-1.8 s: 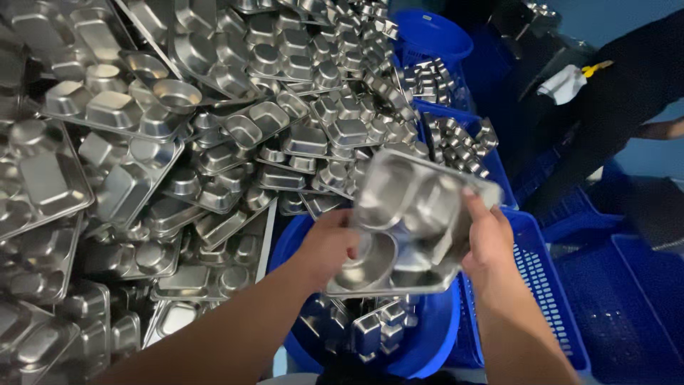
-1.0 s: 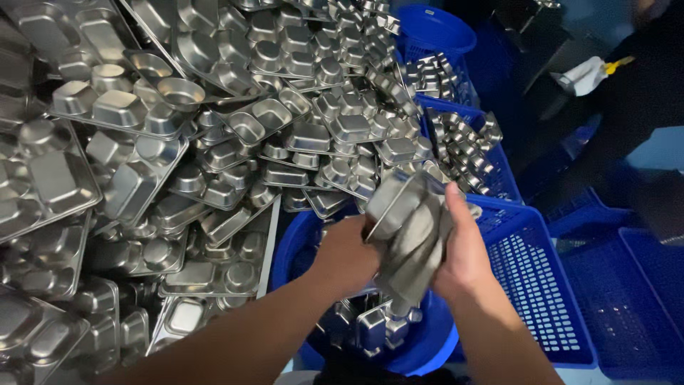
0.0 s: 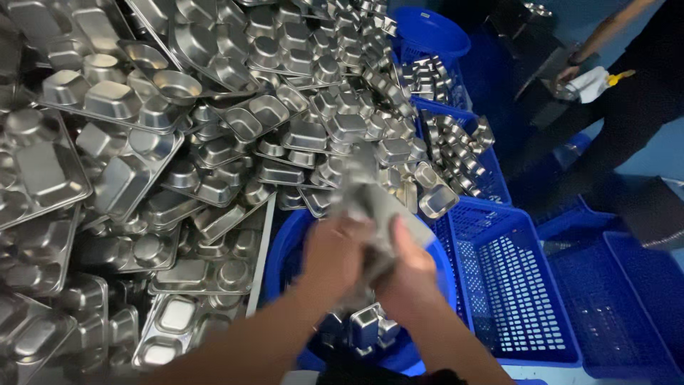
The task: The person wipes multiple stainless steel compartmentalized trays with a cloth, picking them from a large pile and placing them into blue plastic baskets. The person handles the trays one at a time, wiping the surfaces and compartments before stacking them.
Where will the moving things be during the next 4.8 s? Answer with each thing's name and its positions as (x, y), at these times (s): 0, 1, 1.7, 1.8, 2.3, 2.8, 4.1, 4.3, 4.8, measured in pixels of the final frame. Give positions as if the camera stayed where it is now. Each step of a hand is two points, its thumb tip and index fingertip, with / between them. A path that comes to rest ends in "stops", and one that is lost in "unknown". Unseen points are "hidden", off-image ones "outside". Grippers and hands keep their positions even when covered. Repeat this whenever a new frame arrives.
steel compartment tray: (372, 209) (360, 189) (351, 191) (364, 194) (361, 196) (360, 204) (390, 184) (396, 182) (370, 182)
gray cloth: (379, 257) (365, 304) (351, 256) (349, 260) (349, 242) (335, 264) (366, 282) (368, 278) (374, 246)
left hand: (361, 211)/(363, 216) (343, 224)/(349, 216) (336, 204)/(355, 213) (337, 202)/(354, 222) (330, 211)/(360, 213) (343, 201)/(358, 217) (364, 205)/(372, 215) (366, 198)/(373, 216) (349, 199)/(365, 208)
right hand: (413, 222)/(389, 227) (374, 250)/(367, 249) (351, 204)/(327, 219) (339, 215)/(327, 232) (348, 224)/(374, 186) (334, 326)/(328, 244) (367, 280)/(352, 262) (365, 272)/(343, 253) (380, 229)/(386, 209)

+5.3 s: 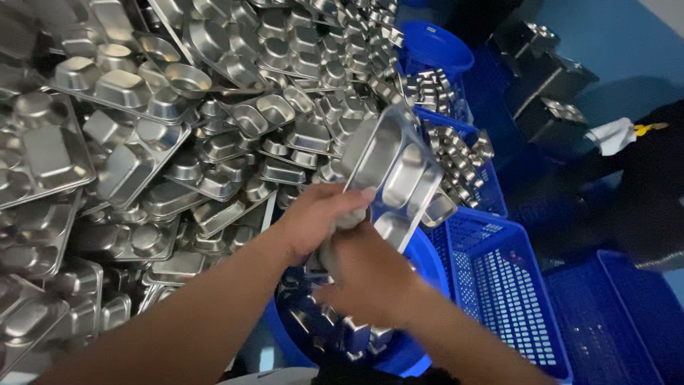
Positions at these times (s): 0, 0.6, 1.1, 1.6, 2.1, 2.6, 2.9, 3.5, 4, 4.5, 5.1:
steel compartment tray: (387, 187) (389, 160) (394, 186) (399, 211) (412, 217) (399, 262) (427, 262) (440, 343) (396, 382) outside outside
gray cloth: (333, 251) (433, 174) (470, 180) (442, 213) (373, 247) (351, 270) (368, 297) outside outside outside outside
left hand: (365, 193)/(366, 204) (334, 190)/(350, 180) (337, 225)/(347, 200) (352, 242)/(376, 224) (375, 263)/(381, 255) (370, 228)/(384, 265) (397, 249)/(404, 270) (473, 340)/(465, 340) outside outside/(427, 377) (431, 335)/(416, 340)
right hand: (320, 294)/(331, 239) (400, 194)/(410, 185) (452, 183)/(468, 165) (437, 184)/(446, 182) (378, 205)/(374, 197) (304, 338)/(333, 265) (336, 336)/(348, 283) outside outside outside (427, 373)/(416, 353)

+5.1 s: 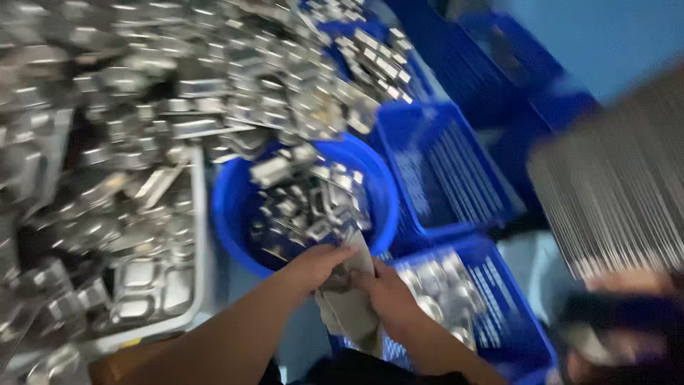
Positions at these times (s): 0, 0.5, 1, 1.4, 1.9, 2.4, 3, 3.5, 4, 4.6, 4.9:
steel compartment tray: (282, 166) (282, 166) (282, 166) (282, 166) (282, 166) (282, 166) (295, 166) (265, 175) (306, 89) (286, 80) (276, 74)
gray cloth: (348, 294) (223, 259) (233, 219) (218, 195) (273, 166) (320, 205) (327, 238) (339, 202) (299, 180) (321, 148) (311, 113)
left hand: (353, 246)/(350, 254) (217, 226)/(223, 229) (204, 190)/(209, 188) (228, 174)/(232, 172) (291, 172)/(299, 164) (283, 221)/(270, 219) (265, 174)/(276, 180) (226, 170)/(238, 169) (294, 26)/(305, 55) (337, 114)/(305, 62) (308, 38)/(289, 51)
right hand: (354, 279)/(346, 266) (220, 252)/(233, 224) (263, 221)/(260, 216) (262, 188)/(255, 210) (299, 150)/(277, 160) (339, 191)/(326, 194) (358, 241)/(351, 249) (342, 217)/(342, 214) (289, 160)/(307, 135) (339, 93)/(311, 100) (316, 60)/(295, 74)

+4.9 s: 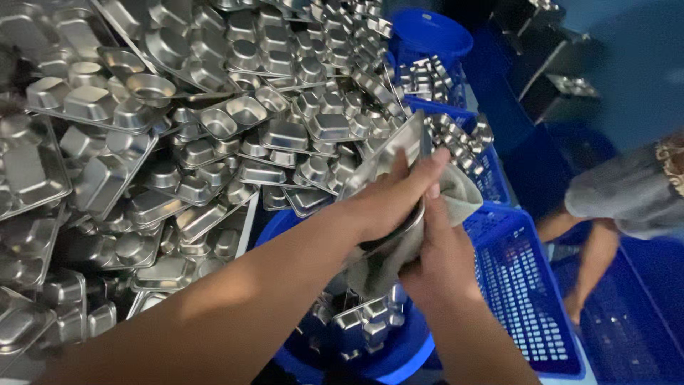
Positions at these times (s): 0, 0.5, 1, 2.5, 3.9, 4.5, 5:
steel compartment tray: (387, 182) (376, 253) (364, 187) (410, 214) (408, 317) (410, 384) (400, 381)
gray cloth: (417, 235) (387, 170) (370, 235) (446, 244) outside (458, 379) (446, 373)
left hand: (442, 166)/(401, 155) (365, 132)/(415, 155) (336, 96)/(378, 112) (360, 279)/(433, 193) (364, 328)/(335, 244) (349, 363)/(367, 352) (346, 381)/(359, 346)
right hand: (444, 189)/(407, 186) (373, 201)/(391, 145) (338, 297)/(377, 210) (486, 176)/(444, 166) (455, 351)/(438, 346) (459, 346)/(479, 347) (429, 367)/(433, 358)

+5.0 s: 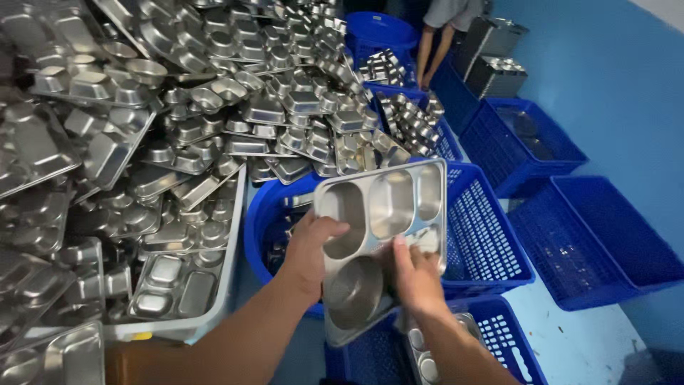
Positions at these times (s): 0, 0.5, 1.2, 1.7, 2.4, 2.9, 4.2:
steel compartment tray: (379, 244) (387, 234) (394, 265) (391, 268) (363, 234) (356, 191) (328, 191)
gray cloth: (417, 251) (417, 254) (457, 279) (409, 247) (315, 241) (296, 192) (306, 204)
left hand: (338, 225)/(345, 211) (353, 216)/(351, 198) (382, 238)/(390, 217) (379, 210)/(382, 212) (332, 151)/(341, 154) (280, 99)/(302, 110) (261, 104)/(286, 110)
right hand: (402, 243)/(407, 249) (413, 235)/(426, 245) (430, 242)/(441, 251) (424, 216)/(402, 229) (293, 274)/(301, 241) (307, 189)/(300, 178) (329, 184)/(323, 189)

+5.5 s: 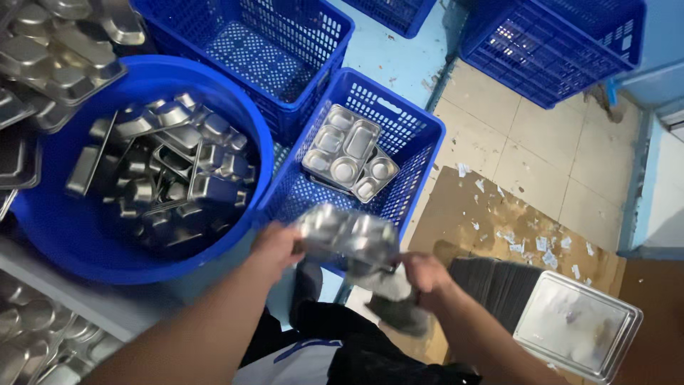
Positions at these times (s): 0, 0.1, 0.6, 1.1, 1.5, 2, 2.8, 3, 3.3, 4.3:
steel compartment tray: (344, 241) (355, 205) (352, 145) (352, 145) (352, 145) hidden hidden hidden hidden hidden
gray cloth: (395, 299) (403, 273) (359, 256) (219, 265) (81, 330) (2, 314) outside outside (15, 173) (84, 198)
left hand: (300, 232)/(295, 230) (315, 210)/(296, 194) (313, 216)/(289, 204) (171, 238)/(189, 222) outside outside outside outside outside outside/(17, 216)
right hand: (402, 265)/(391, 257) (412, 240)/(403, 239) (361, 218)/(354, 212) (189, 193)/(186, 209) (78, 306)/(78, 293) outside outside (17, 168)/(32, 182) outside/(16, 137) (132, 150)/(135, 148)

